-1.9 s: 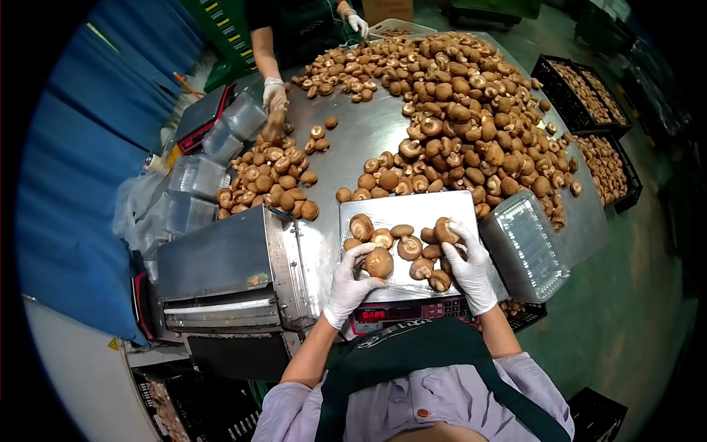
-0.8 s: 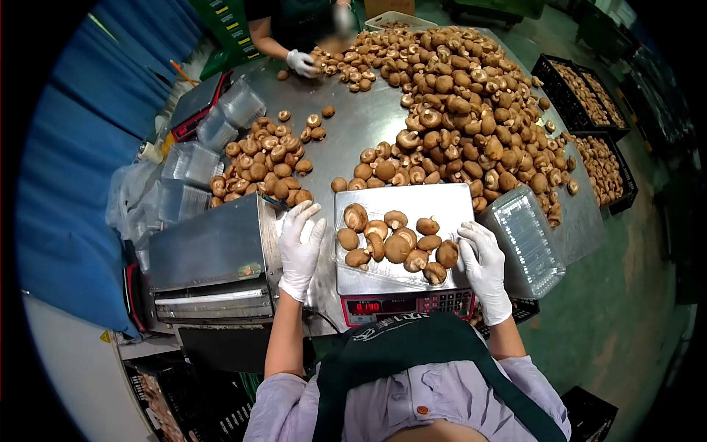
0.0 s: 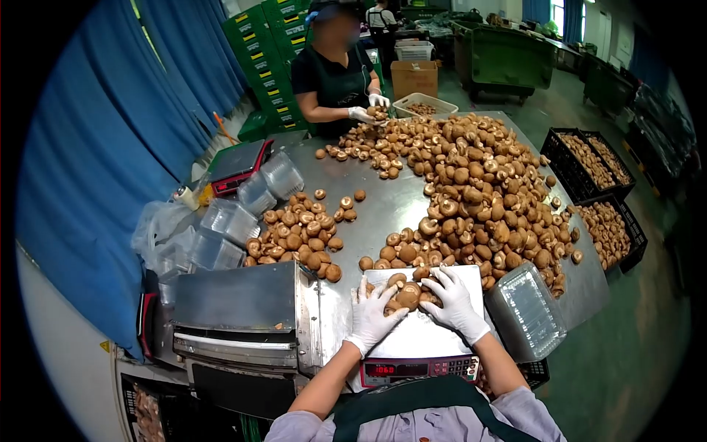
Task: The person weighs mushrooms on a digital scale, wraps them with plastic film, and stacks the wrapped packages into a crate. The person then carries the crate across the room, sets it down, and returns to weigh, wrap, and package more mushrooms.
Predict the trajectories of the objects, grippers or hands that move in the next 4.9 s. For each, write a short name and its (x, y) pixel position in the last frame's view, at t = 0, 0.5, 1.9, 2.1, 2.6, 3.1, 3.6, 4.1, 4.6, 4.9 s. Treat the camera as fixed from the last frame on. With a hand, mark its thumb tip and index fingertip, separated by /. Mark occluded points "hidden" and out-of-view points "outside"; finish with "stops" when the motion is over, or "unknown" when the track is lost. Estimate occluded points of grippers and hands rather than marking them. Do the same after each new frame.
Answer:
round brown mushroom: hidden hidden (429, 275) (357, 262) (343, 290) (345, 294) (346, 293) stops
wide brown mushroom: (390, 288) (390, 288) (390, 288) (390, 288) (390, 288) (390, 288) (369, 300) (360, 295) (364, 304) (375, 302)
brown mushroom with pale stem: (454, 307) (454, 307) (454, 307) (454, 307) (445, 291) (464, 301) (459, 299) hidden hidden hidden
left hand: (407, 312)/(396, 286) (385, 295)/(380, 285) (435, 283)/(431, 259) (361, 263)/(356, 252) (341, 296)/(323, 287) (343, 298)/(342, 287) (362, 305)/(360, 283) (365, 299)/(356, 283) (368, 311)/(364, 295) (366, 298)/(374, 287)
right hand: (424, 304)/(426, 281) (435, 311)/(442, 281) (445, 282)/(446, 256) (453, 284)/(456, 263) (448, 304)/(454, 288) (456, 299)/(459, 288) (453, 294)/(453, 285) (452, 297)/(454, 288) (453, 300)/(453, 292) (443, 308)/(443, 295)

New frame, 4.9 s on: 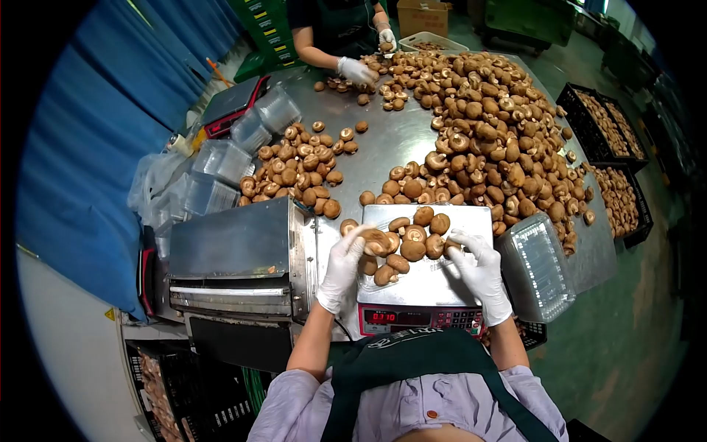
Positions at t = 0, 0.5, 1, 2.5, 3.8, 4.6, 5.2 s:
clear plastic tray of mushrooms: (409, 246) (409, 246) (409, 246) (409, 246) (238, 245) (218, 251) (218, 251)
large brown mushroom: (412, 250) (412, 250) (412, 250) (412, 250) (238, 249) (214, 257) (214, 257)
brown mushroom: (423, 217) (423, 217) (423, 217) (423, 217) (249, 225) (226, 233) (226, 233)
round brown mushroom: (349, 228) (349, 228) (346, 216) (371, 238) (214, 235) (200, 239) (200, 239)
wide brown mushroom: (376, 242) (331, 207) (332, 207) (332, 207) hidden hidden hidden
left hand: (365, 237)/(375, 225) (336, 209)/(332, 201) (352, 226)/(346, 208) (340, 235)/(338, 226) (209, 248)/(211, 242) (184, 295)/(191, 292) (187, 294)/(188, 291)
right hand: (452, 252)/(453, 238) (583, 265)/(594, 253) (579, 303)/(585, 302) (507, 234)/(507, 223) (270, 241)/(284, 242) (264, 304)/(250, 291) (277, 303)/(270, 295)

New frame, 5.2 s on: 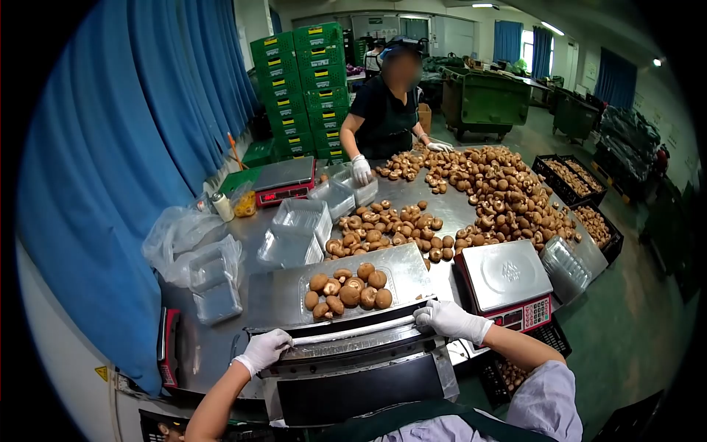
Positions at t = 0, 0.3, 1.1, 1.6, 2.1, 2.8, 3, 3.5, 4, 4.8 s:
clear plastic tray of mushrooms: (348, 292) (348, 292) (347, 293) (349, 294) (367, 386) (406, 403) (431, 392) (471, 395) (475, 393) (358, 440)
sheet of clear plastic film: (356, 339) (358, 353) (347, 293) (348, 297) (365, 378) (403, 397) (427, 389) (463, 395) (467, 394) (355, 434)
large brown mushroom: (349, 295) (349, 295) (349, 299) (350, 298) (374, 393) (411, 406) hidden hidden hidden hidden
round brown mushroom: (318, 282) (318, 282) (317, 284) (320, 286) (335, 379) (376, 402) (397, 399) hidden hidden hidden
left hand: (288, 348)/(290, 345) (278, 375)/(279, 375) (296, 282)/(301, 279) (294, 296)/(299, 304) (306, 394)/(313, 403) (394, 420)/(395, 419) (430, 401)/(432, 400) (466, 390)/(473, 390) (448, 384)/(459, 383) outside
right hand: (427, 325)/(418, 321) (455, 338)/(448, 335) (385, 259)/(386, 264) (394, 283)/(400, 286) (422, 371)/(425, 369) (445, 395)/(440, 393) (448, 383)/(438, 387) (480, 345)/(467, 346) (478, 379)/(460, 398) (414, 385)/(410, 388)

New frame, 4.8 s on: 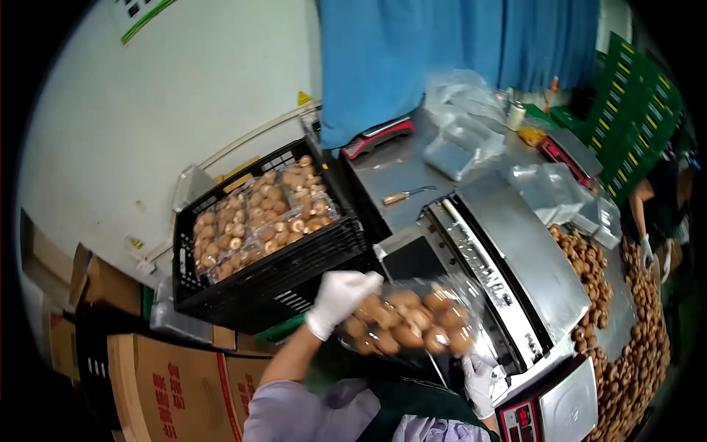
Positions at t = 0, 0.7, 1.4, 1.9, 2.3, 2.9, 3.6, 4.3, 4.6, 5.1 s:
clear plastic tray of mushrooms: (409, 320) (228, 265) (232, 259) (230, 260) (229, 262) (222, 261) (227, 268) (244, 336) (256, 368) (281, 421)
black plastic crate of mushroom packs: (265, 230) (265, 230) (265, 230) (265, 230) (265, 230) (265, 230) (264, 240) (249, 306) (243, 337) (238, 389)
sheet of clear plastic film: (409, 318) (228, 265) (232, 259) (230, 260) (229, 262) (222, 261) (227, 268) (244, 336) (256, 368) (281, 421)
left hand: (376, 279)/(375, 289) (201, 245)/(197, 258) (204, 258)/(197, 255) (204, 267)/(193, 262) (203, 267)/(197, 263) (204, 266)/(197, 262) (180, 247)/(182, 254) unknown
right hand: (463, 359)/(457, 357) (419, 329)/(415, 329) (407, 331)/(404, 331) (386, 379)/(386, 378) (370, 332)/(369, 335) (329, 171)/(331, 166) (322, 164)/(324, 165) unknown

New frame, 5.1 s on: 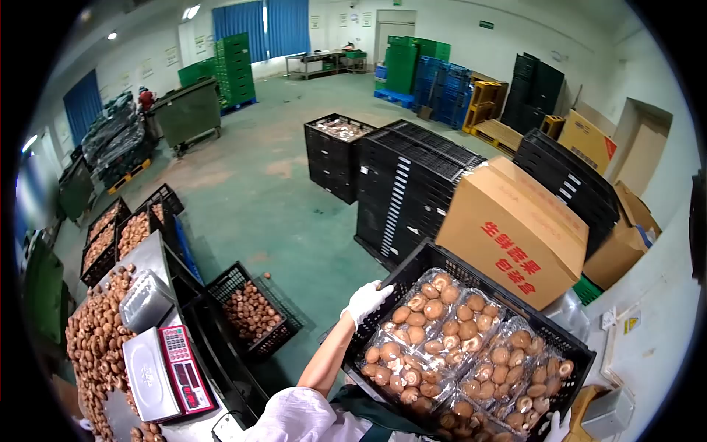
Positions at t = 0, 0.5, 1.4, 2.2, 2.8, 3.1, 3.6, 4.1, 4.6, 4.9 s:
clear plastic tray of mushrooms: (404, 376) (289, 294) (250, 184) (275, 117) (307, 92) (315, 89) (324, 94) (321, 100) stops
black plastic crate of mushroom packs: (464, 354) (376, 294) (280, 188) (298, 134) (327, 109) (333, 105) stops
sheet of clear plastic film: (404, 376) (335, 333) (263, 264) (273, 180) (304, 143) (310, 133) (310, 134) (314, 133) (317, 128) hidden
left hand: (392, 288)/(383, 291) (282, 257)/(282, 265) (205, 228)/(207, 233) (251, 141)/(249, 145) (294, 109)/(293, 112) (308, 100)/(307, 103) (315, 102)/(312, 107) (315, 104)/(310, 110) (316, 104)/(312, 106) (332, 108)/(334, 106)
right hand: (555, 413)/(564, 403) (488, 294)/(491, 284) (328, 154)/(331, 149) (342, 127)/(349, 126) (363, 111)/(368, 109) (362, 112)/(367, 111) (361, 118)/(368, 119) (353, 124)/(359, 126) (328, 156)/(327, 160) (242, 197)/(241, 198)

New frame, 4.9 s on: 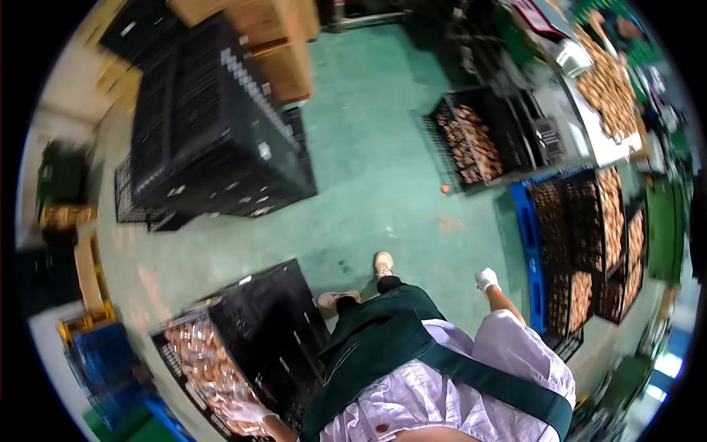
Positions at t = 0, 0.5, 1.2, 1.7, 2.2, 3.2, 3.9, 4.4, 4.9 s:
brown mushroom with pale stem: (445, 189) (445, 189) (445, 189) (440, 193) (437, 170) (501, 29) (507, 10) outside (556, 2)
left hand: (230, 402)/(223, 406) (327, 247)/(326, 239) (393, 185)/(394, 179) (432, 183)/(431, 179) (422, 194)/(420, 193) (431, 42)/(433, 47) (459, 6)/(460, 11) outside outside
right hand: (473, 275)/(474, 278) (440, 272)/(437, 278) (448, 195)/(447, 199) (436, 195)/(444, 190) (437, 167)/(435, 167) (508, 22)/(499, 23) (514, 8)/(500, 7) outside outside/(555, 3)

